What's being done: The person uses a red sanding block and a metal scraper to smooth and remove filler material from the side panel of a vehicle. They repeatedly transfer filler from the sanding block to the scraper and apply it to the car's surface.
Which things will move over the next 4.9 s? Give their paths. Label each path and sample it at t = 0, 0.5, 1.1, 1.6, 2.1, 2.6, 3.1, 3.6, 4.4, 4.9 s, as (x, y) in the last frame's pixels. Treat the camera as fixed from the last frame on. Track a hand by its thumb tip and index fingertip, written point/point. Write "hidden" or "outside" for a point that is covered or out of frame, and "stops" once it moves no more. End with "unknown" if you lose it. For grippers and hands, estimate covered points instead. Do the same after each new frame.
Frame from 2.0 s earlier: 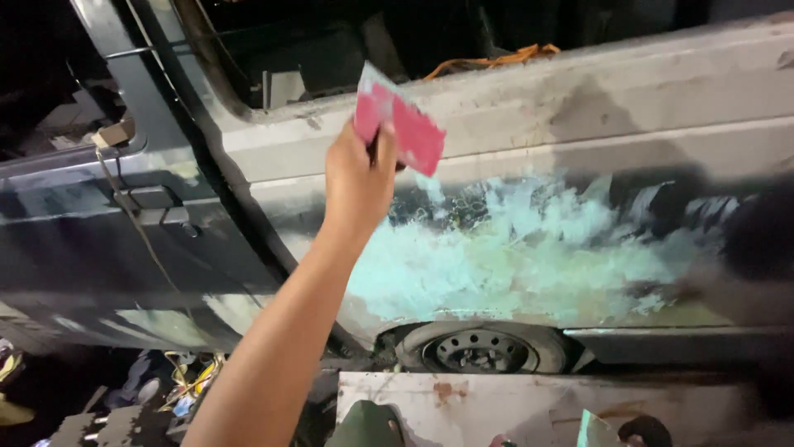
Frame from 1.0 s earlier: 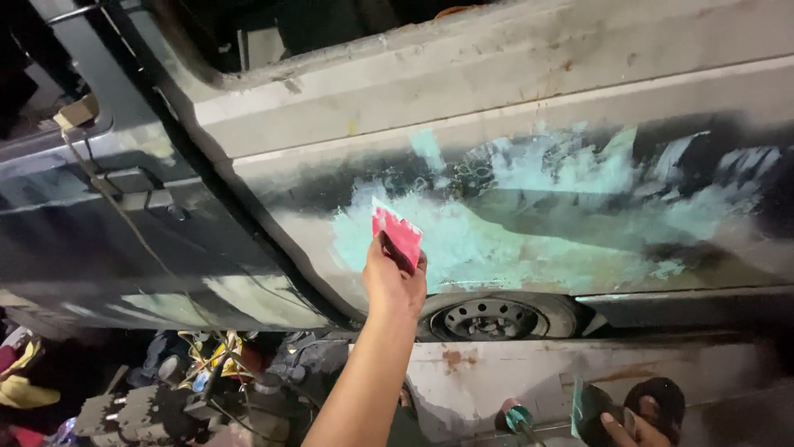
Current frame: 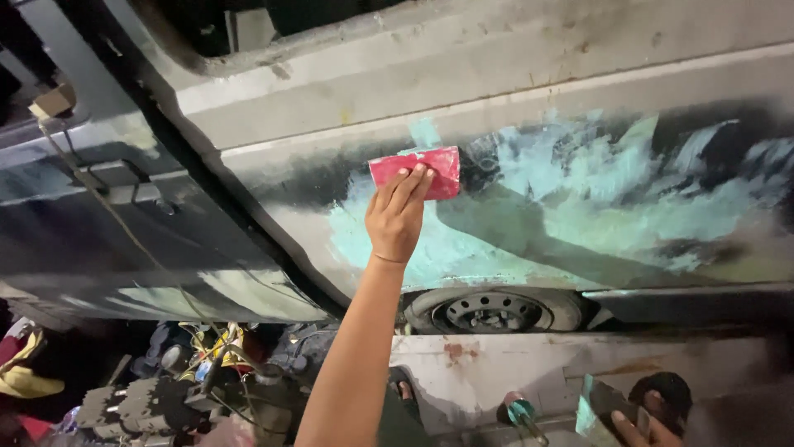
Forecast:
red plastic spreader: (416, 173) (430, 227) (405, 308) (385, 304) (388, 213) (364, 143) (360, 200) (376, 175) (400, 187) (414, 223)
metal scraper: (603, 411) (574, 396) (400, 164) (425, 242) (445, 202) (436, 132) (461, 163) (441, 155) (458, 222) (513, 274)
left hand: (418, 184)/(430, 174) (410, 246)/(416, 228) (402, 311)/(402, 309) (377, 315)/(379, 311) (387, 221)/(394, 220) (353, 135)/(372, 153) (362, 217)/(366, 204) (353, 199)/(378, 165) (377, 205)/(396, 178) (397, 241)/(410, 213)
right hand: (611, 411)/(615, 412) (591, 402)/(594, 407) (401, 194)/(383, 175) (429, 250)/(422, 236) (444, 201)/(463, 202) (444, 106)/(455, 108) (462, 161)/(478, 165) (431, 193)/(419, 175) (454, 242)/(447, 235) (512, 288)/(510, 263)

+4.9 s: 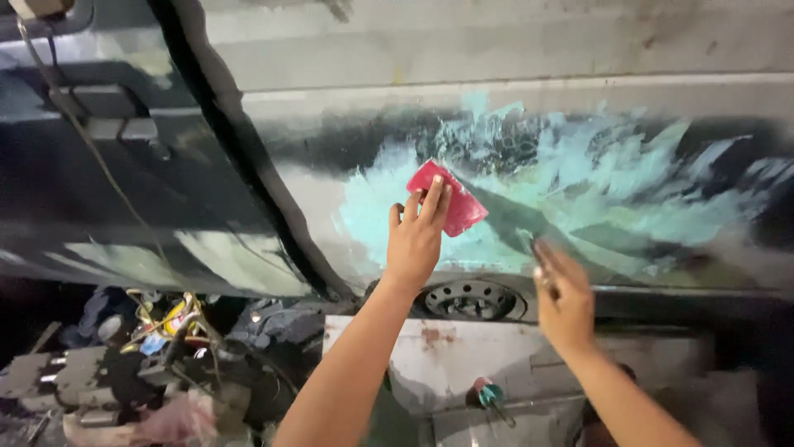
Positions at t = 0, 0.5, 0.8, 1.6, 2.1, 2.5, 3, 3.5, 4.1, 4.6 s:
red plastic spreader: (448, 197) (439, 219) (443, 180) (426, 128) (537, 313) (539, 317) (531, 323) (493, 291) (519, 312) (534, 325)
metal scraper: (537, 257) (518, 211) (505, 176) (564, 116) (617, 283) (565, 301) (572, 333) (587, 358) (581, 344) (588, 345)
left hand: (425, 214)/(447, 186) (435, 229)/(435, 228) (442, 170)/(444, 182) (419, 131)/(414, 129) (519, 307)/(523, 322) (521, 313)/(529, 329) (514, 317)/(530, 319) (483, 298)/(489, 315) (516, 321)/(517, 335) (532, 335)/(527, 351)
right hand: (535, 270)/(536, 247) (530, 213)/(535, 222) (522, 154)/(518, 168) (601, 107)/(582, 114) (588, 261)/(581, 269) (548, 272)/(542, 296) (549, 292)/(548, 319) (591, 339)/(584, 352) (601, 339)/(608, 340) (610, 336)/(621, 333)

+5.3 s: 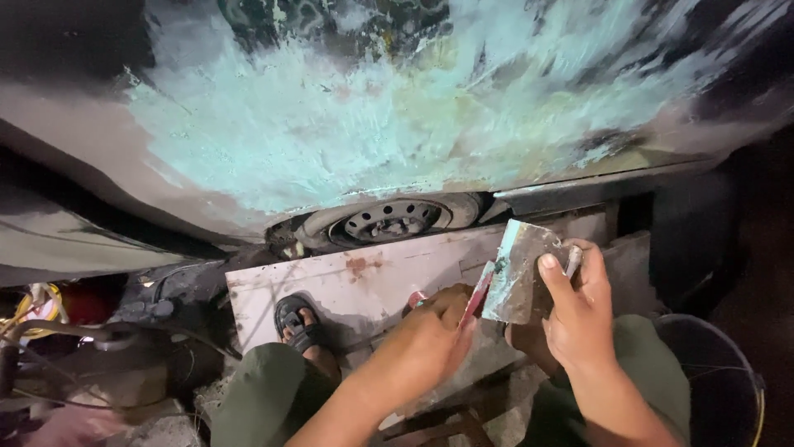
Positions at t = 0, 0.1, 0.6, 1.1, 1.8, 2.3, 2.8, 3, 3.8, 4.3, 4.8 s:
red plastic spreader: (476, 293) (477, 292) (478, 304) (475, 294) (470, 281) (477, 286) (479, 286) (480, 286) (474, 275) (483, 289) (486, 290)
metal scraper: (527, 273) (527, 273) (521, 275) (509, 277) (523, 272) (520, 270) (522, 269) (523, 269) (554, 279) (535, 274) (540, 279)
left hand: (473, 326)/(464, 315) (472, 325)/(466, 314) (480, 331)/(474, 317) (472, 329)/(473, 309) (473, 308)/(469, 320) (479, 318)/(474, 304) (482, 321)/(472, 304) (482, 322)/(473, 304) (466, 299)/(469, 313) (492, 330)/(470, 331) (490, 326)/(485, 317)
right hand: (552, 261)/(558, 255) (551, 262)/(558, 254) (547, 262)/(553, 256) (544, 266)/(554, 255) (547, 263)/(553, 261) (544, 258)/(551, 254) (545, 257)/(553, 252) (546, 256)/(553, 254) (588, 268)/(602, 265) (561, 262)/(571, 258) (582, 271)/(606, 262)

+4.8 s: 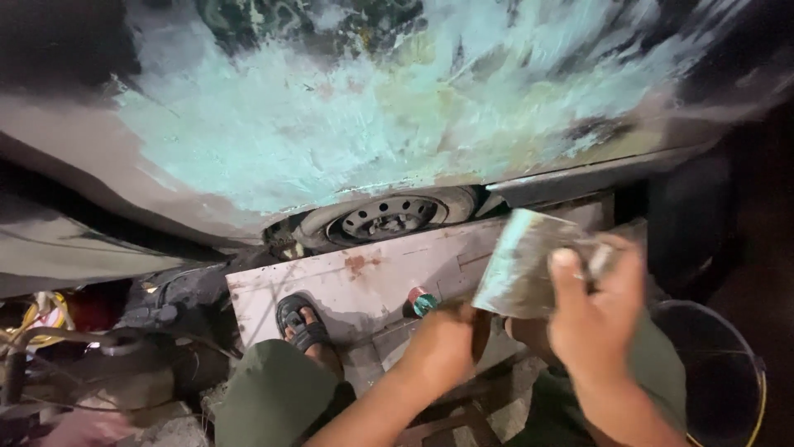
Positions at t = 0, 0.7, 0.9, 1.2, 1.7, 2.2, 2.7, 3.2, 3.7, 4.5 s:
red plastic spreader: (477, 279) (481, 280) (479, 280) (477, 282) (472, 283) (473, 282) (473, 280) (464, 301) (466, 300) (456, 282)
metal scraper: (527, 266) (541, 265) (538, 265) (530, 266) (523, 261) (525, 280) (571, 279) (552, 252) (569, 277) (505, 340)
left hand: (483, 315)/(478, 306) (478, 308)/(475, 288) (475, 305)/(470, 289) (479, 306)/(474, 326) (484, 312)/(469, 332) (465, 325)/(476, 302) (402, 283)/(482, 270) (440, 305)/(466, 288) (447, 310)/(468, 294) (440, 288)/(457, 275)
right hand: (567, 256)/(591, 246) (568, 253)/(575, 253) (561, 251)/(567, 250) (553, 251)/(560, 250) (547, 246)/(561, 240) (556, 270)/(579, 259) (586, 252)/(600, 239) (560, 230)/(568, 206) (574, 252)/(586, 230) (514, 327)/(528, 302)

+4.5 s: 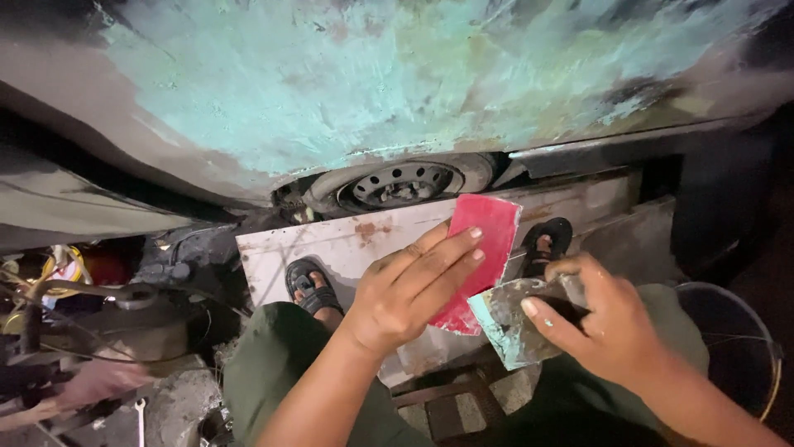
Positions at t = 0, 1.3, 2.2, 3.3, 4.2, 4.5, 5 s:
red plastic spreader: (476, 262) (488, 265) (482, 284) (512, 287) (495, 257) stops
metal scraper: (521, 322) (521, 340) (553, 306) (568, 285) (575, 328) (562, 329) (545, 335)
left hand: (459, 267)/(478, 254) (464, 271)/(491, 264) (463, 281)/(488, 271) (509, 315)/(499, 314) (481, 280)/(509, 252) (481, 276)/(507, 251) (477, 269)/(499, 248)
right hand: (531, 308)/(548, 283) (522, 331)/(530, 310) (563, 296)/(575, 273) (599, 269)/(606, 264) (592, 307)/(610, 289) (576, 310)/(592, 299) (554, 319)/(572, 310)

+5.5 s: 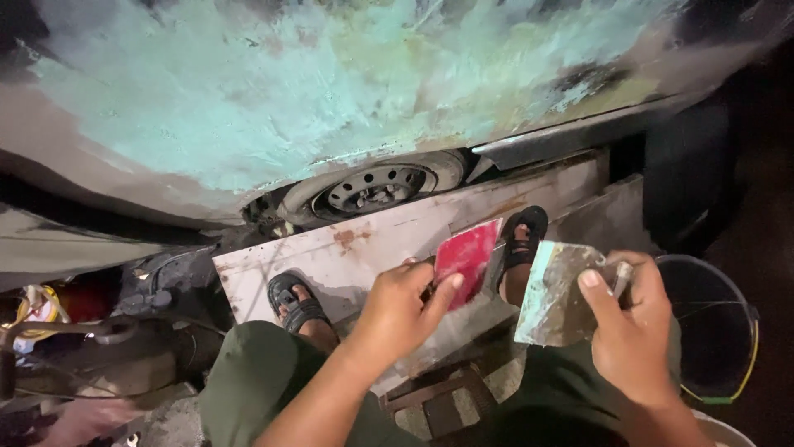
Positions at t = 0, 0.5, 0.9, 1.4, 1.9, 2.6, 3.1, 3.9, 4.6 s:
red plastic spreader: (466, 262) (491, 276) (483, 272) (477, 273) (481, 273) (472, 253) (469, 273) (459, 269) (475, 251)
metal scraper: (563, 294) (560, 284) (560, 290) (560, 302) (561, 297) (551, 311) (583, 253) (513, 264) (531, 265)
left hand: (454, 282)/(434, 293) (452, 289)/(475, 270) (423, 279)/(461, 263) (414, 271)/(457, 262) (423, 270)/(458, 262) (428, 264)/(451, 252) (451, 264)/(469, 260) (440, 266)/(449, 246) (462, 282)/(462, 291)
right hand: (591, 276)/(602, 268) (589, 265)/(601, 255) (581, 269)/(597, 257) (572, 273)/(580, 267) (573, 277)/(585, 264) (566, 286)/(573, 274) (601, 270)/(635, 282) (534, 286)/(530, 271) (554, 296)/(545, 270)

